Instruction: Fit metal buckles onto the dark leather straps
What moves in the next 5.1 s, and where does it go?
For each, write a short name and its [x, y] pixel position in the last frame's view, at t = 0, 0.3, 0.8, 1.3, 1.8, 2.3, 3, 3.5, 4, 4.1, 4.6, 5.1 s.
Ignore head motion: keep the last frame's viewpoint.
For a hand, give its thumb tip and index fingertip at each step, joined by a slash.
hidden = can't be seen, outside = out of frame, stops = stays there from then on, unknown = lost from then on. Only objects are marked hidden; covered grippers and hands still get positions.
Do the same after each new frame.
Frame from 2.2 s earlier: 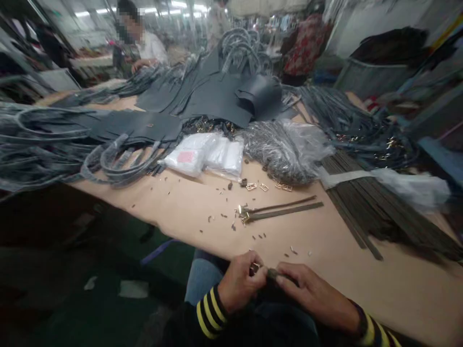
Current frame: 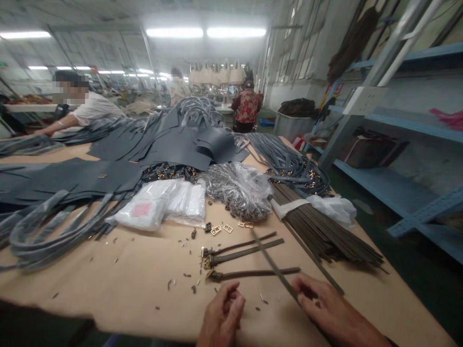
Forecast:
dark leather strap: [284, 280] [244, 329] [238, 339] outside outside [272, 320] outside outside outside [236, 325] [232, 341] [232, 341]
left hand: [239, 294]/[241, 286] [220, 293]/[221, 306] [235, 325]/[235, 339] [234, 332]/outside [154, 315]/[145, 337] outside [227, 331]/outside outside/[233, 344] outside outside [221, 319]/[225, 321] [223, 327]/[226, 333]
right hand: [299, 294]/[298, 302] outside [239, 345]/outside outside outside [310, 286]/[306, 285] outside outside [227, 345]/[232, 346] [232, 335]/[238, 337] outside outside

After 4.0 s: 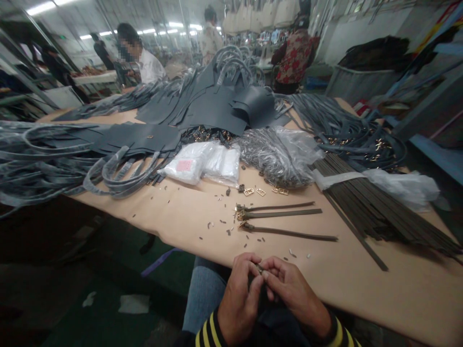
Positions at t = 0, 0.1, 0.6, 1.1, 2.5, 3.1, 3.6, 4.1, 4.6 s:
dark leather strap: [260, 272] [265, 260] [262, 268] [261, 269] [271, 236] [272, 241] [276, 253] [273, 245] [285, 225]
gold metal buckle: [249, 192] [249, 192] [249, 192] [249, 192] [249, 192] [249, 192] [249, 192] [249, 192] [261, 189]
small dark leather loop: [241, 190] [241, 190] [241, 190] [241, 190] [240, 186] [262, 235] [273, 251] [272, 244] hidden
left hand: [261, 279]/[265, 287] [266, 289]/[266, 298] [253, 252]/[255, 256] [254, 258]/[255, 263] [241, 189]/[245, 192] [268, 232]/[265, 234] [272, 250]/[274, 246] [272, 240]/[267, 247] [261, 187]/[261, 190]
right hand: [258, 269]/[261, 273] [263, 264]/[266, 268] [262, 272]/[264, 274] [266, 274]/[262, 273] [269, 234]/[275, 251] [274, 241]/[280, 259] [275, 251]/[272, 258] [273, 246]/[269, 254] [281, 220]/[284, 235]

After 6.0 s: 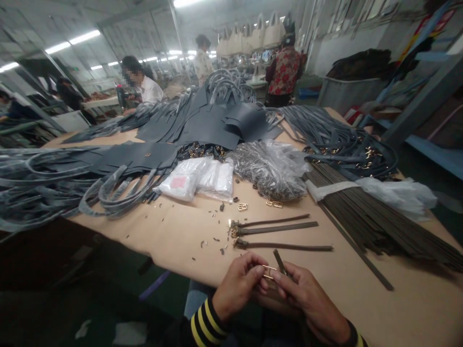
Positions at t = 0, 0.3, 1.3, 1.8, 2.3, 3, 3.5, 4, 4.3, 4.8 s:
dark leather strap: [283, 269] [278, 272] [276, 284] [275, 294] [276, 314] [271, 310] [271, 310] [268, 315] [270, 318] [262, 304]
gold metal buckle: [269, 273] [264, 277] [264, 290] [270, 321] [264, 304] [272, 314] [272, 312] [268, 316] [270, 319] [271, 313]
left hand: [268, 266]/[267, 269] [261, 270]/[261, 275] [268, 289]/[265, 299] [270, 303]/[263, 313] [261, 291]/[259, 304] [276, 302]/[274, 323] [271, 298]/[266, 306] [268, 296]/[263, 307] [268, 297]/[264, 308] [258, 288]/[257, 301]
right hand: [270, 269]/[271, 282] [265, 275]/[272, 289] [262, 289]/[268, 299] [263, 303]/[270, 316] [276, 308]/[281, 328] [270, 310]/[276, 323] [268, 306]/[274, 314] [269, 316]/[263, 315] [271, 316]/[272, 326] [271, 312]/[273, 320]

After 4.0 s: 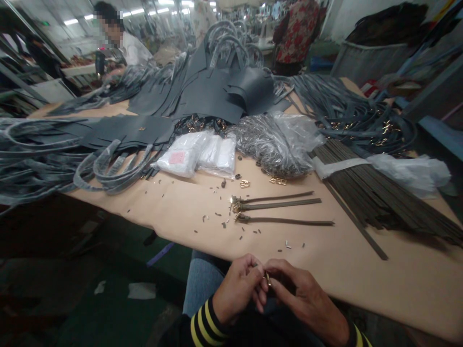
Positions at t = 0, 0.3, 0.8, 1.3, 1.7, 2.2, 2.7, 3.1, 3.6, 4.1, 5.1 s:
dark leather strap: [268, 280] [270, 282] [263, 270] [266, 274] [276, 288] [275, 287] [279, 281] [279, 277] [274, 287] stops
gold metal buckle: [268, 280] [270, 283] [271, 278] [271, 274] [277, 288] [276, 286] [273, 283] [273, 276] [272, 284] [271, 285] [267, 284]
left hand: [270, 264]/[264, 273] [270, 265]/[265, 274] [260, 257]/[258, 268] [264, 273]/[268, 282] [274, 281]/[286, 285] [275, 284]/[269, 288] [274, 277]/[267, 279] [268, 276]/[275, 282] [271, 276]/[267, 271] [270, 281]/[266, 274] [267, 288]/[263, 276]
right hand: [270, 281]/[263, 279] [271, 280]/[272, 288] [271, 277]/[273, 283] [270, 274]/[272, 278] [273, 284]/[277, 286] [274, 288]/[274, 285] [270, 282]/[270, 280] [267, 277]/[269, 274] [270, 282]/[266, 279] [267, 283]/[267, 280] [267, 283]/[272, 286]

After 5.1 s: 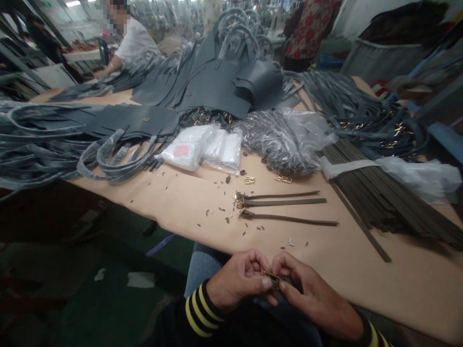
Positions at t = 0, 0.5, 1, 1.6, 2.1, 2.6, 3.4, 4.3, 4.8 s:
dark leather strap: [277, 281] [276, 288] [274, 287] [269, 274] [273, 276] [272, 278] [271, 289] [324, 269] [300, 228]
gold metal buckle: [272, 280] [270, 283] [272, 284] [266, 272] [268, 271] [268, 274] [264, 283] [259, 266] [248, 241]
left hand: [274, 284]/[268, 272] [270, 284]/[266, 274] [271, 280]/[268, 275] [273, 272]/[267, 269] [267, 268]/[270, 267] [261, 262]/[265, 262] [263, 279]/[257, 271] [264, 264]/[263, 272] [252, 240]/[250, 254]
right hand: [271, 278]/[276, 281] [274, 290]/[279, 292] [273, 287]/[283, 289] [270, 278]/[274, 278] [270, 278]/[273, 282] [272, 280]/[278, 285] [275, 291]/[282, 295] [283, 274]/[274, 276] [267, 239]/[261, 242]

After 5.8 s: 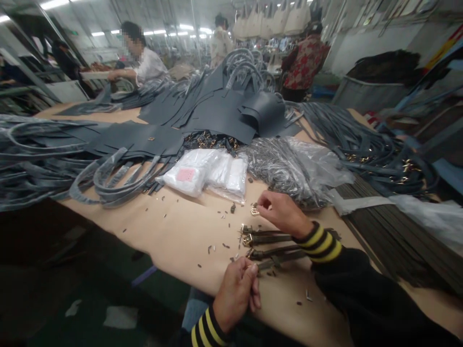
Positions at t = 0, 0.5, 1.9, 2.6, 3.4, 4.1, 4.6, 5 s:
dark leather strap: [291, 256] [302, 259] [294, 259] [288, 272] [279, 287] [275, 290] [273, 291] [277, 296]
gold metal buckle: hidden hidden [257, 276] [255, 274] [254, 282] [254, 286] [255, 288] [260, 293]
small dark leather loop: [259, 204] [276, 272] [280, 266] [276, 268] [275, 286] [270, 289] [265, 289] [269, 295]
left hand: [261, 263]/[257, 278] [264, 272]/[260, 287] [258, 275]/[258, 274] [256, 272]/[256, 272] [255, 278]/[257, 279] [254, 281]/[259, 283] [256, 284]/[259, 286] [262, 287]/[262, 287]
right hand: [260, 208]/[259, 212] [278, 275]/[273, 269] [286, 264]/[279, 251] [282, 272]/[280, 271] [277, 294]/[268, 298] [273, 290]/[283, 307] [266, 291]/[274, 309] [268, 293]/[264, 316]

